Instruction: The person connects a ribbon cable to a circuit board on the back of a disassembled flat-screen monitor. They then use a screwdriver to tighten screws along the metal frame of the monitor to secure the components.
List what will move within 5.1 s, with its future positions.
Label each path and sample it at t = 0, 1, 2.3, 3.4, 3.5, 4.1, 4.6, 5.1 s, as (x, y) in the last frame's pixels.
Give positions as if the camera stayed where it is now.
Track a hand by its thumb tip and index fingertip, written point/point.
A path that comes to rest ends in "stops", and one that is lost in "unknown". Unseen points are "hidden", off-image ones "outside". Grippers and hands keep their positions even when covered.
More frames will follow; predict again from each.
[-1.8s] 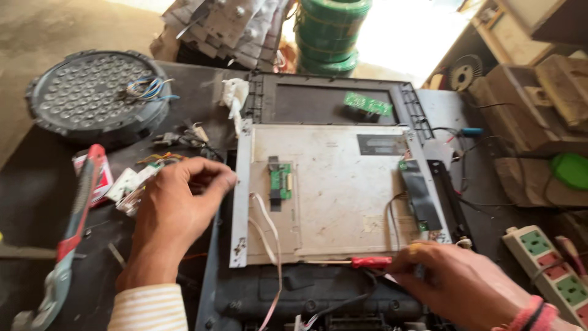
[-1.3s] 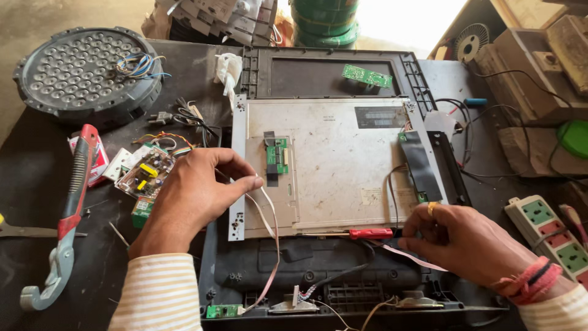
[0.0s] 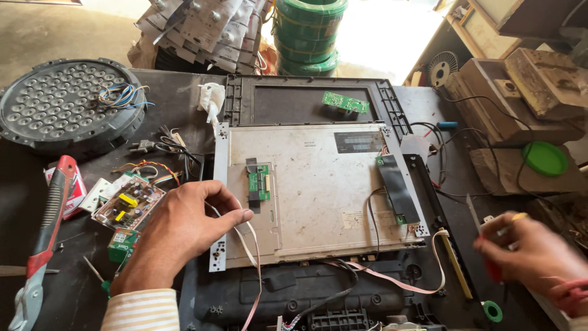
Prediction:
red-handled screwdriver: (485, 246) (472, 253) stops
black sleeved cable with connector: (342, 292) hidden (342, 244) (320, 221) (319, 219) (343, 235) (335, 249) (326, 249)
left hand: (250, 215)/(229, 216) (241, 213)/(223, 213) (265, 204)/(253, 165) (280, 197)/(284, 192) (283, 198)/(286, 193) (302, 195)/(305, 187) (309, 214)/(312, 203) (307, 225)/(313, 216)
right hand: (474, 247)/(481, 238) (308, 262)/(315, 214) (310, 210)/(298, 204) (305, 189)/(296, 183) (304, 189)/(296, 186) (331, 214)/(323, 210) (332, 245)/(326, 234) (325, 237)/(322, 232)

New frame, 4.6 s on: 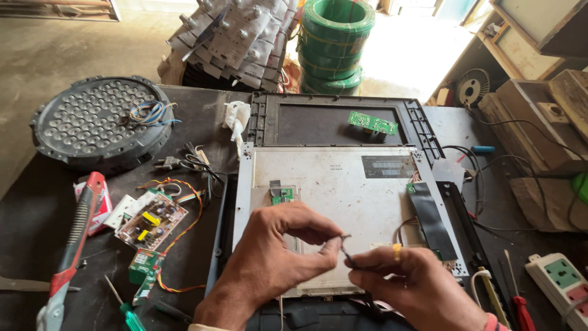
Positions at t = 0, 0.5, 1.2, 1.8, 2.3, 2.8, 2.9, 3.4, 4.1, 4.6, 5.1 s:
black sleeved cable with connector: (366, 290) (355, 289) (331, 245) (352, 263) stops
left hand: (336, 248)/(340, 235) (335, 259)/(341, 249) (297, 207)/(302, 209) (280, 220)/(270, 199) stops
right hand: (358, 278)/(351, 264) (350, 269)/(346, 262) (310, 225)/(311, 205) (308, 211)/(302, 202) (306, 212)/(300, 203) stops

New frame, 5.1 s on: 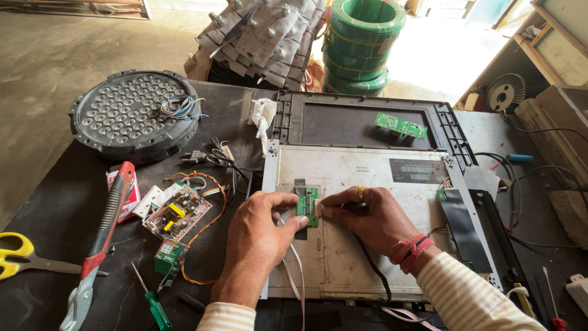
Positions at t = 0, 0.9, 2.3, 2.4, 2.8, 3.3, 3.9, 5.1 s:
left hand: (305, 221)/(295, 202) (304, 220)/(295, 200) (304, 222)/(293, 201) (304, 221)/(293, 200) (305, 220)/(295, 199) (323, 212)/(325, 201) (323, 208)/(323, 203) (320, 206)/(322, 198)
right hand: (328, 214)/(324, 208) (330, 213)/(326, 206) (324, 217)/(323, 205) (324, 215)/(323, 204) (328, 215)/(327, 207) (339, 209)/(331, 213) (341, 215)/(331, 212) (338, 216)/(332, 202)

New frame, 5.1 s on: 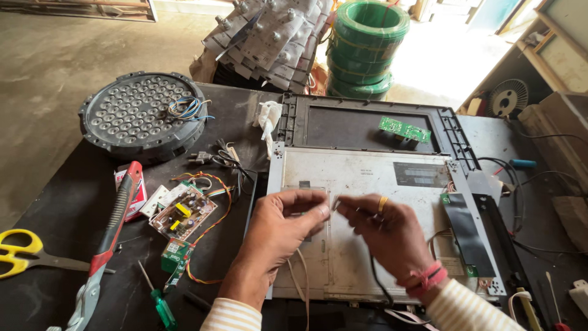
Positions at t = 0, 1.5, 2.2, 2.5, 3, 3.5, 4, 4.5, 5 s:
black sleeved cable with connector: (374, 268) (377, 272) (375, 275) (375, 275) (375, 270) (376, 271) (403, 252) stops
long black-covered circuit board: (467, 234) (467, 234) (467, 234) (467, 234) (467, 234) (467, 234) (467, 234) (477, 223) (475, 223)
left hand: (327, 207)/(328, 199) (308, 215)/(299, 201) (307, 215)/(298, 199) (307, 215)/(300, 200) (307, 216)/(300, 199) (308, 215)/(299, 200) (304, 214)/(295, 200) stops
right hand: (344, 217)/(338, 203) (337, 215)/(327, 205) (337, 217)/(328, 206) (333, 217)/(326, 206) (339, 218)/(330, 208) (338, 220)/(326, 207) (476, 200)/(477, 183) (466, 230)/(466, 225) (469, 229)/(474, 225)

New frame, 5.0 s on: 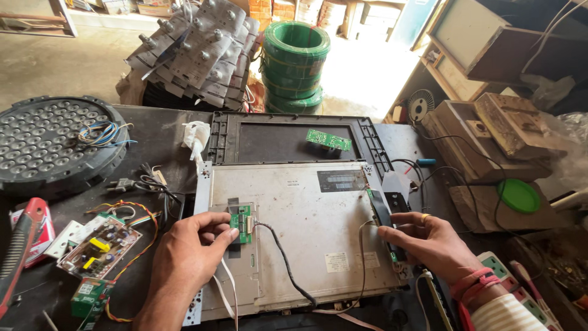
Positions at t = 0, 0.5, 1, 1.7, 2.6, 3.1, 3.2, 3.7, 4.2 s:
red-handled screwdriver: (463, 311) (463, 311) (463, 311) (463, 311) (463, 311) (450, 287) (464, 276) (469, 255) (451, 260)
long black-covered circuit board: (385, 223) (382, 227) (396, 223) (408, 233) stops
left hand: (234, 234)/(226, 221) (339, 243)/(334, 222) (369, 222)/(362, 226) (363, 226)/(351, 211) (189, 252)/(177, 255) (199, 230)/(178, 221) (235, 223)/(215, 211) (362, 312)/(356, 267) (362, 312)/(356, 268)
right hand: (385, 228)/(392, 223) (389, 231)/(383, 229) (392, 224)/(384, 230) (398, 245)/(406, 252) (453, 283)/(466, 282) (456, 319)/(471, 317) (474, 297)/(488, 298) (487, 246)/(493, 228) (464, 254)/(462, 233)

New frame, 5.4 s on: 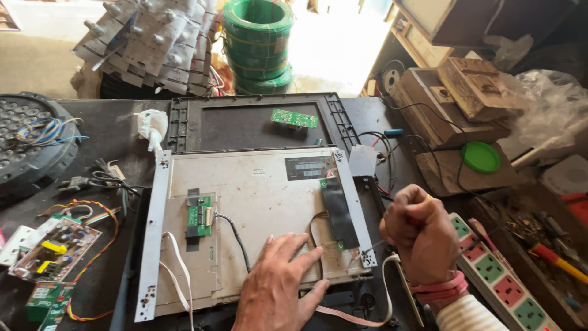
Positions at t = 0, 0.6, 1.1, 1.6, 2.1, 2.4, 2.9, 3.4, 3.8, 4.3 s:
red-handled screwdriver: (390, 238) (389, 235) (287, 206) (251, 205) (404, 230) (399, 234) (395, 240) stops
left hand: (325, 286)/(319, 247) (325, 286)/(318, 247) (323, 283)/(316, 244) (324, 285)/(314, 251) (324, 281)/(319, 245) (323, 284)/(319, 247) (326, 285)/(319, 248) (326, 283)/(320, 246) (326, 285)/(318, 250) (347, 283)/(331, 240)
right hand: (412, 202)/(401, 207) (402, 229)/(407, 200) (407, 217)/(414, 200) (249, 205)/(244, 199) (417, 231)/(429, 200) (402, 236)/(413, 203) (403, 238)/(408, 209) (409, 239)/(413, 209) (414, 239)/(421, 212) (417, 237)/(423, 211)

